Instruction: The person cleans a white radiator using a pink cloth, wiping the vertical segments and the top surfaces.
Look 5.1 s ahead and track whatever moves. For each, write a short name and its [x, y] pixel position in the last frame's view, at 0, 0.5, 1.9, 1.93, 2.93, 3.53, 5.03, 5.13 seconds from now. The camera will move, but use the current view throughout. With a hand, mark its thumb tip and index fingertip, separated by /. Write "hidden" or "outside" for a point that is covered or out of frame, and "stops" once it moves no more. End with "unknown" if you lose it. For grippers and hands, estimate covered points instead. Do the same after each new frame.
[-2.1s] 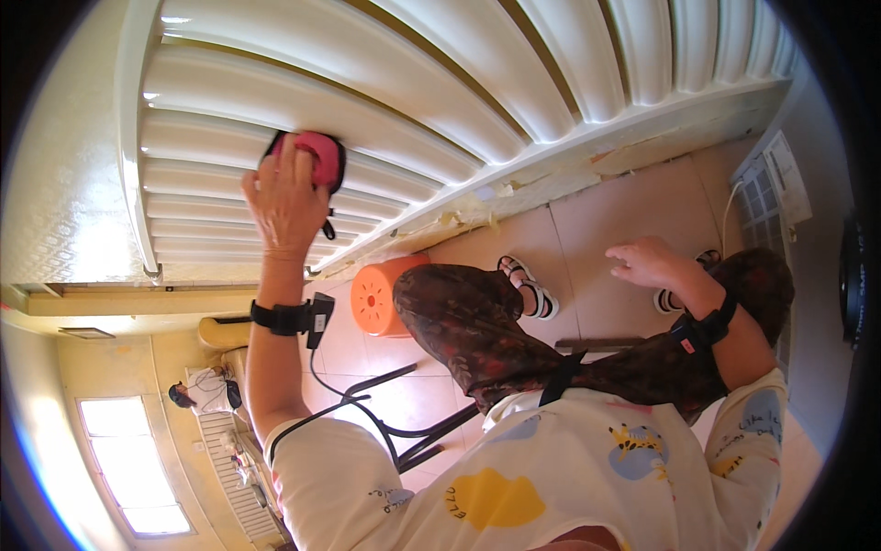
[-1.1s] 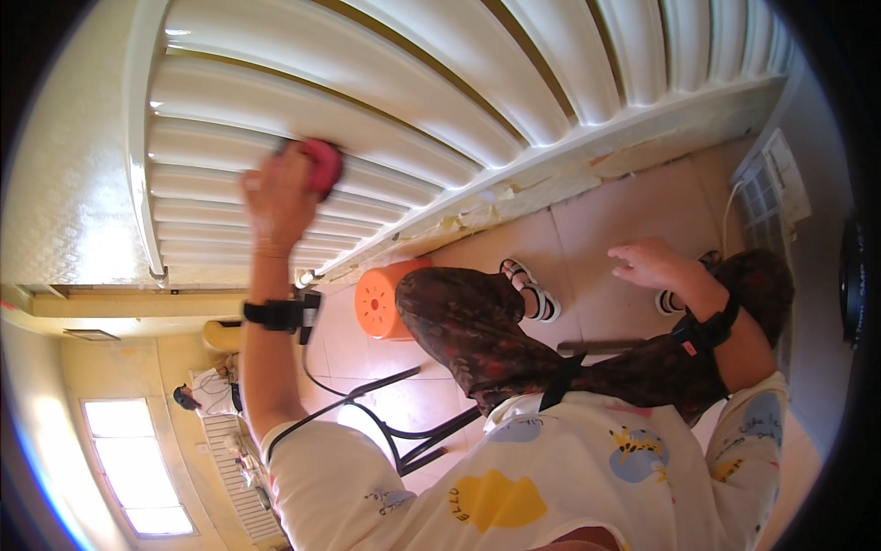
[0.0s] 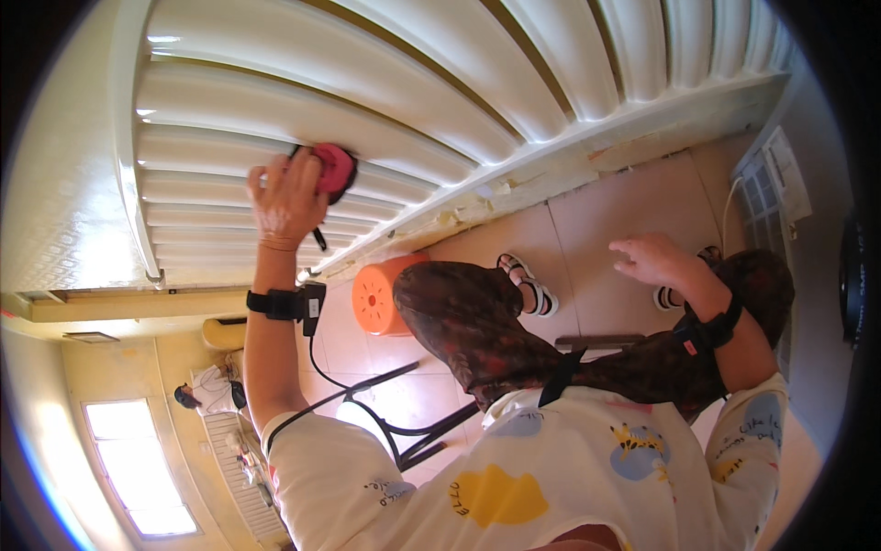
pink and gray cleaning cloth: [328, 171] [303, 164] [360, 221] [362, 221] [362, 199] [215, 94] [570, 127] [570, 133]
left hand: [313, 183]/[315, 165] [292, 178]/[291, 159] [336, 244]/[350, 210] [336, 244]/[349, 209] [363, 209]/[345, 178] [211, 110]/[169, 84] [562, 143]/[593, 111] [567, 142]/[596, 116]
right hand: [620, 266]/[616, 249] [621, 271]/[617, 253] [609, 263]/[605, 246] [611, 263]/[606, 245] [612, 270]/[606, 252] [608, 267]/[605, 250] [607, 271]/[604, 254] [604, 259]/[601, 238]

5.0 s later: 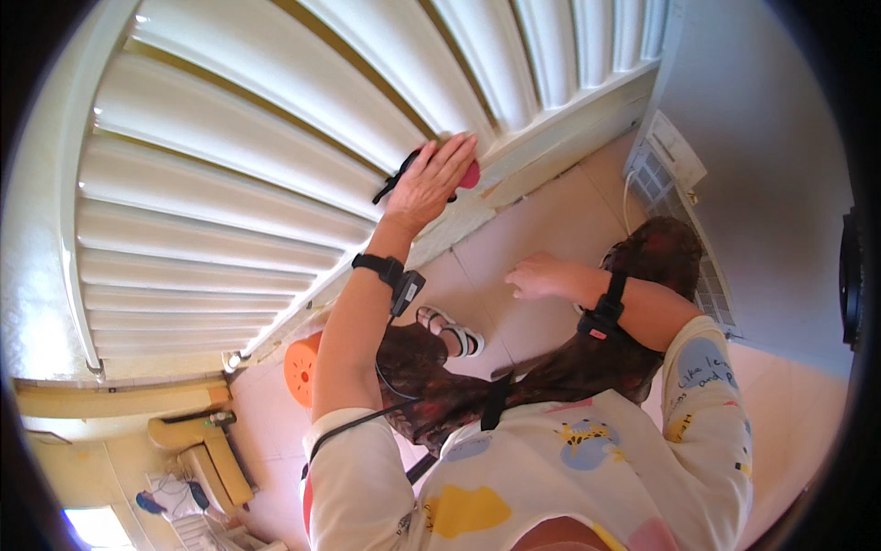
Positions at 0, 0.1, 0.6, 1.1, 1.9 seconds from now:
pink and gray cleaning cloth: [454, 171] [454, 176] [506, 205] outside outside
left hand: [450, 187]/[473, 151] [453, 185]/[475, 155] [459, 220]/[444, 179] unknown
right hand: [518, 295]/[513, 280] [513, 284]/[506, 266] [517, 200]/[508, 183] outside [327, 28]/outside

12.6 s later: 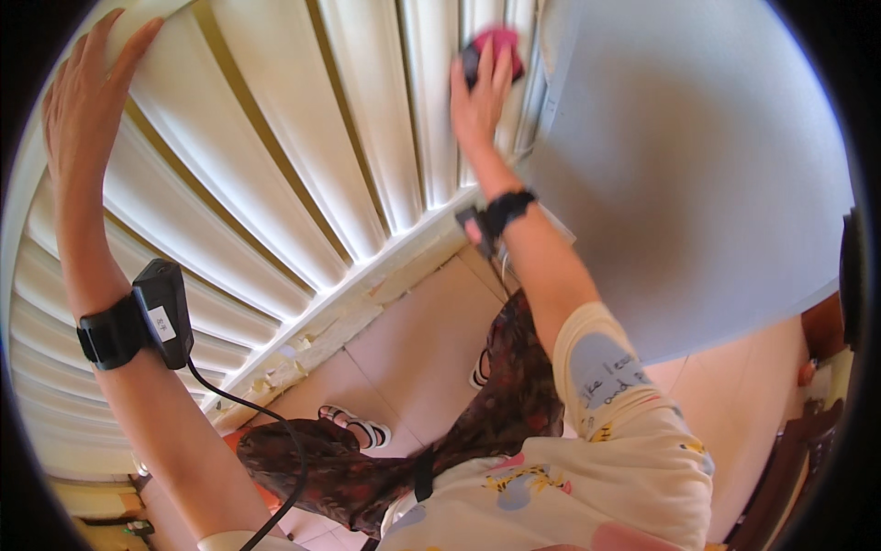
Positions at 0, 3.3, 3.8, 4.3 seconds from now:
pink and gray cleaning cloth: [493, 58] [369, 254] [361, 260] [354, 266]
right hand: [458, 64]/[489, 40] [372, 277]/[353, 265] [220, 124]/[179, 84] [365, 280]/[339, 277]

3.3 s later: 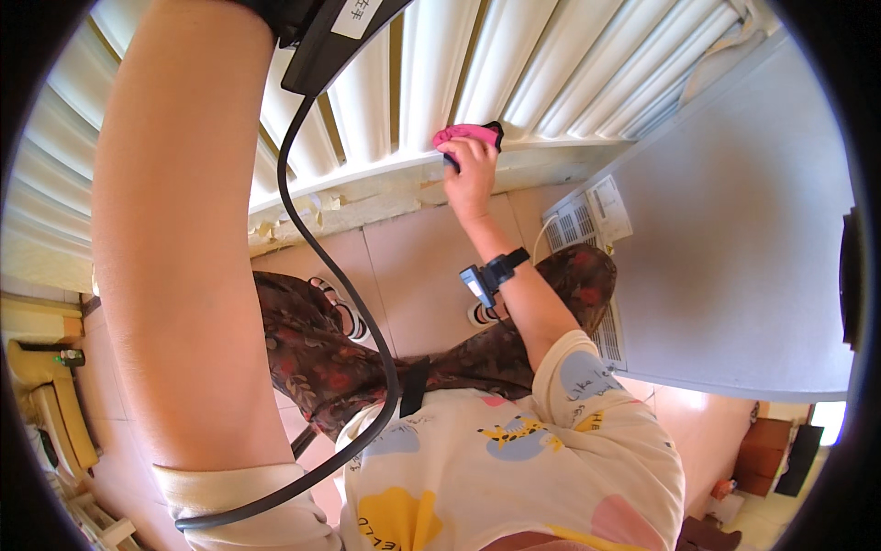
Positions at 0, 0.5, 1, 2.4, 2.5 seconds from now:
pink and gray cleaning cloth: [467, 139] [456, 141] [446, 143] [302, 49] [279, 8]
right hand: [456, 162]/[447, 141] outside [447, 162]/[427, 145] [332, 13]/outside outside

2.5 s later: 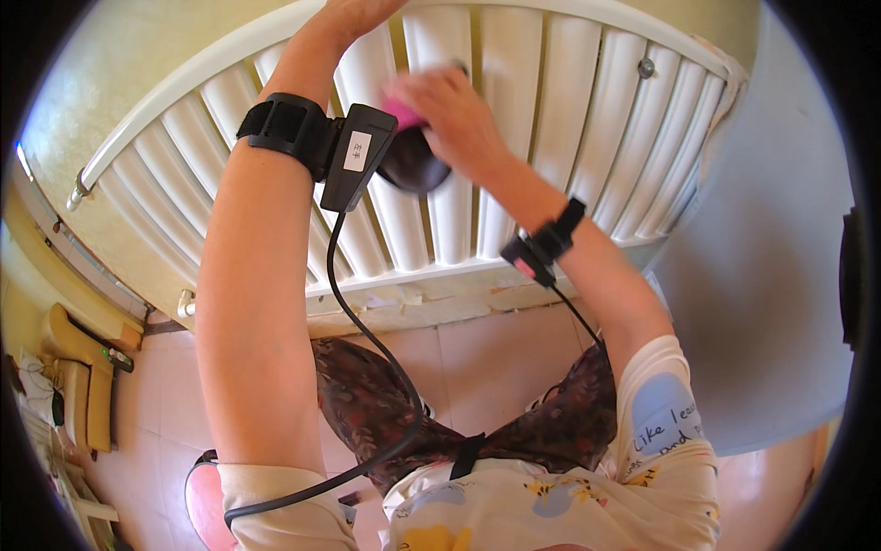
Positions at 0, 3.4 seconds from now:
pink and gray cleaning cloth: [413, 138] [551, 254]
right hand: [433, 124]/[403, 98] [553, 263]/[566, 234]

